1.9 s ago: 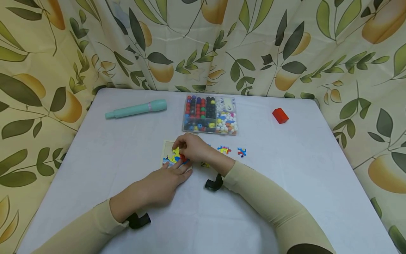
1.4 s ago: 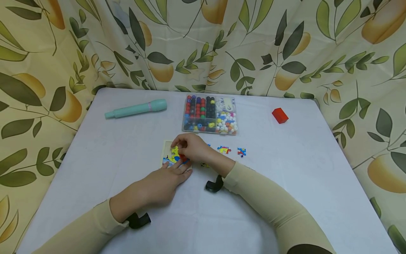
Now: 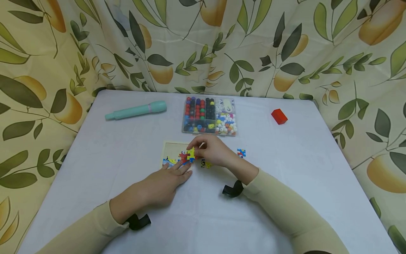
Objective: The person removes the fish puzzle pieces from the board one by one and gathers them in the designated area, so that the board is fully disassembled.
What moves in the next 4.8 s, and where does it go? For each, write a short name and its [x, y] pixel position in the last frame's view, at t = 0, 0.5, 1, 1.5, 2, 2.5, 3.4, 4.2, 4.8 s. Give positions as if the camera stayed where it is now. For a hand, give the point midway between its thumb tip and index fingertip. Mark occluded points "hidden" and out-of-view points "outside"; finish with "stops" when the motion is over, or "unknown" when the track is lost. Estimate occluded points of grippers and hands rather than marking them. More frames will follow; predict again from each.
yellow puzzle piece with blue tab: [190, 155] [211, 158] [222, 163] [223, 165] stops
right hand: [199, 151] [220, 154] [230, 160] [232, 161] [231, 161] [230, 154] [195, 152] [189, 156] [190, 153]

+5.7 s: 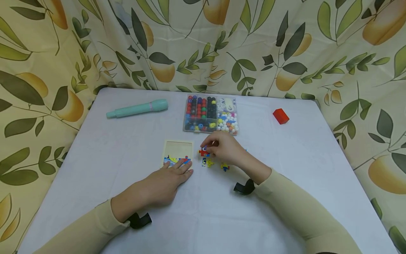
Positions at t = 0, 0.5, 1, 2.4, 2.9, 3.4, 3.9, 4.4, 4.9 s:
red puzzle piece with fish eye: [205, 152] [225, 157] [239, 162] [242, 167] stops
left hand: [193, 177] [193, 177] [193, 177] [192, 177] [194, 177] [192, 164] [177, 152] [173, 153] unknown
right hand: [211, 149] [231, 153] [245, 159] [249, 160] [242, 150] [223, 150] [193, 156] [177, 157] [176, 163]

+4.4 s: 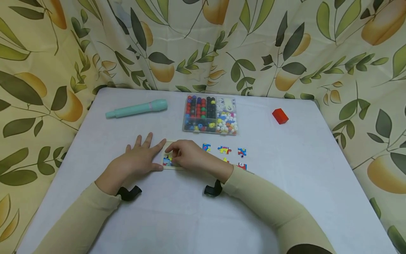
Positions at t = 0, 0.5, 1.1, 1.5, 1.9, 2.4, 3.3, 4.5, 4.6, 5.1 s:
pale blue corner puzzle piece with yellow tab: [167, 162] [168, 162] [168, 161] [168, 160] [168, 160] [177, 153] [206, 171] [205, 178] stops
right hand: [176, 157] [176, 163] [176, 162] [175, 158] [176, 157] [186, 150] [217, 168] [212, 176] [212, 176] [208, 164]

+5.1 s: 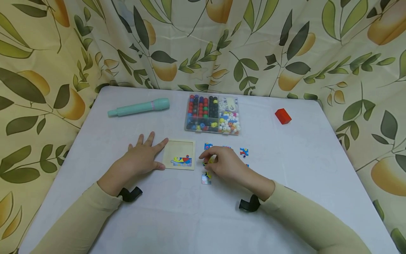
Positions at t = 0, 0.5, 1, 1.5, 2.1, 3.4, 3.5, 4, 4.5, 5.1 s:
yellow and blue edge puzzle piece: [178, 161] [178, 161] [178, 161] [178, 161] [177, 161] [190, 155] [194, 156] [212, 163] [222, 172] [224, 181]
right hand: [210, 164] [191, 157] [183, 159] [185, 162] [185, 161] [198, 152] [203, 153] [221, 160] [231, 170] [232, 179]

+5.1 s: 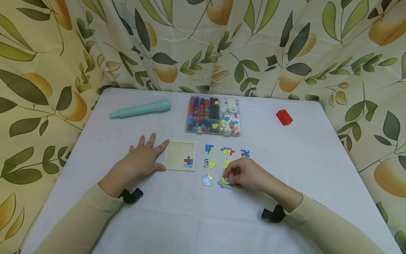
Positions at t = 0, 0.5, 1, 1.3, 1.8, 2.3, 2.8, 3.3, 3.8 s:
right hand: [233, 180] [234, 179] [232, 174] [227, 168] [211, 160] [196, 159] [193, 163] stops

